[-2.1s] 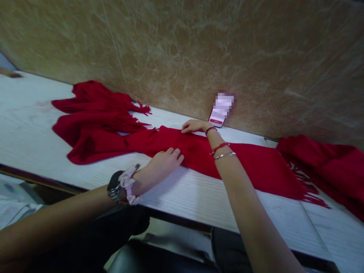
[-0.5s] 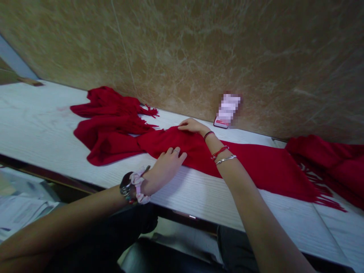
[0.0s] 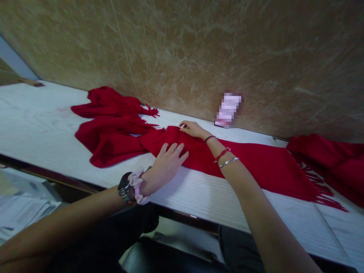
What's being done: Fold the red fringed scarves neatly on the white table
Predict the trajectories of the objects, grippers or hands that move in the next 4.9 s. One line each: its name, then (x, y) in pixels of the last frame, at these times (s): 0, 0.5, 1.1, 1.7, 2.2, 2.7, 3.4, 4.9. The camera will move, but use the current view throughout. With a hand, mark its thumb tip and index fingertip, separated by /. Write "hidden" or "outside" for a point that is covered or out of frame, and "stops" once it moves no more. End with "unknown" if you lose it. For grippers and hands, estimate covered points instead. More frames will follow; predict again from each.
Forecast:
left hand: (178, 158)/(186, 154) (180, 165)/(192, 158) (185, 165)/(191, 154) (182, 159)/(184, 145) (193, 144)/(193, 136) unknown
right hand: (181, 130)/(179, 127) (188, 132)/(186, 131) (191, 129)/(189, 125) (198, 147)/(198, 138) (205, 147)/(207, 138) (217, 146)/(220, 138) (265, 147)/(265, 141) (208, 155)/(203, 145)

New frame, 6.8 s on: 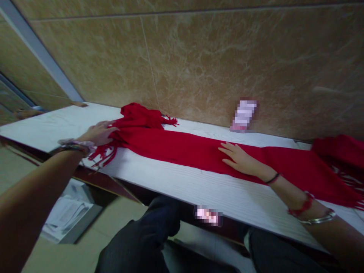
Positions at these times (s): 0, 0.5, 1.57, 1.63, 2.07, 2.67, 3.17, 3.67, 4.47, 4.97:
right hand: (221, 159)/(216, 150) (193, 167)/(186, 162) (198, 166)/(186, 162) (198, 166)/(186, 163) (198, 167)/(186, 165) (195, 166)/(187, 165) (191, 171)/(188, 172) (208, 173)/(203, 169) (209, 168)/(204, 169) (208, 173)/(201, 171)

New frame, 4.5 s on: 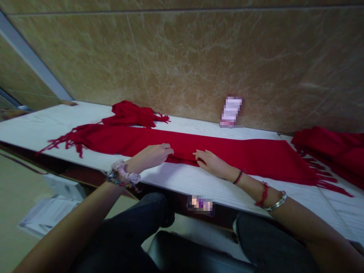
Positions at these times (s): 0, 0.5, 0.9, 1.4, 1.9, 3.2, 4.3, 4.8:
long red fringed scarf: (179, 148) (179, 149) (181, 149) (181, 149) (181, 149) (181, 149) (181, 149) (191, 143)
left hand: (166, 154)/(170, 155) (170, 159)/(172, 160) (177, 160)/(180, 150) (194, 147)/(194, 138) (198, 146)/(197, 137) (199, 161)/(196, 143) (198, 137)/(198, 137) (209, 122)/(210, 121)
right hand: (197, 161)/(193, 162) (196, 166)/(190, 165) (196, 167)/(188, 159) (204, 156)/(207, 144) (209, 152)/(214, 141) (213, 157)/(220, 145) (196, 165)/(195, 166) (212, 152)/(208, 153)

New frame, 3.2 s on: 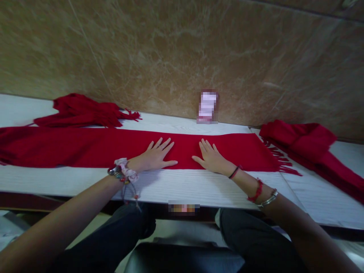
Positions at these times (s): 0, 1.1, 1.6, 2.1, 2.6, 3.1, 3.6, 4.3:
long red fringed scarf: (159, 151) (157, 151) (167, 143) (221, 144) (214, 150) (195, 144) (186, 142) (186, 142)
left hand: (177, 162)/(173, 143) (175, 137)/(175, 136) (185, 119)/(187, 118) (254, 111)/(255, 111) (252, 136)/(252, 130) (211, 164)/(219, 149) (196, 154)/(206, 150) (192, 144)/(199, 143)
right hand: (192, 157)/(199, 143) (173, 168)/(172, 169) (188, 153)/(185, 154) (284, 147)/(274, 143) (278, 162)/(265, 151) (251, 164)/(237, 155) (244, 162)/(236, 155) (239, 164)/(242, 142)

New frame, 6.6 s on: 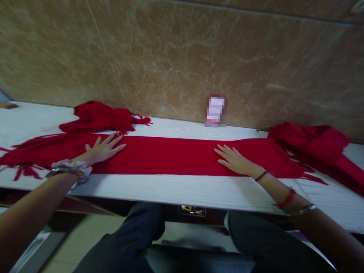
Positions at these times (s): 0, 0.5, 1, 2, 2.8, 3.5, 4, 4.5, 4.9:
long red fringed scarf: (168, 156) (171, 157) (173, 157) (198, 148) (215, 154) (196, 149) (195, 152) stops
right hand: (217, 161)/(213, 150) (214, 177)/(208, 174) (210, 174)/(205, 173) (253, 146)/(240, 139) (299, 168)/(281, 156) (270, 168)/(252, 161) (253, 166)/(242, 159) (253, 168)/(240, 161) (255, 171)/(241, 165)

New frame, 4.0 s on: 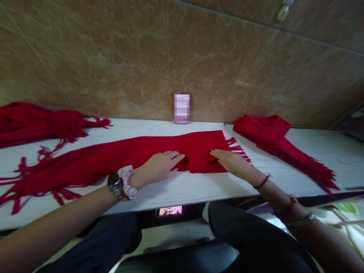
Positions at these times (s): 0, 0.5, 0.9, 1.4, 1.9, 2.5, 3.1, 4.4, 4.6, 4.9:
left hand: (177, 169)/(184, 156) (182, 163)/(192, 156) (181, 166)/(193, 162) (178, 168)/(192, 164) (198, 148)/(196, 138) (201, 148)/(197, 136) (201, 147)/(199, 137) (193, 151)/(189, 139) (181, 154)/(179, 143) (161, 155)/(161, 143)
right hand: (218, 159)/(208, 154) (218, 161)/(206, 156) (219, 164)/(208, 159) (220, 167)/(209, 162) (203, 142)/(202, 134) (214, 137)/(215, 128) (208, 142)/(205, 134) (201, 146)/(202, 136) (197, 147)/(196, 139) (206, 147)/(205, 139)

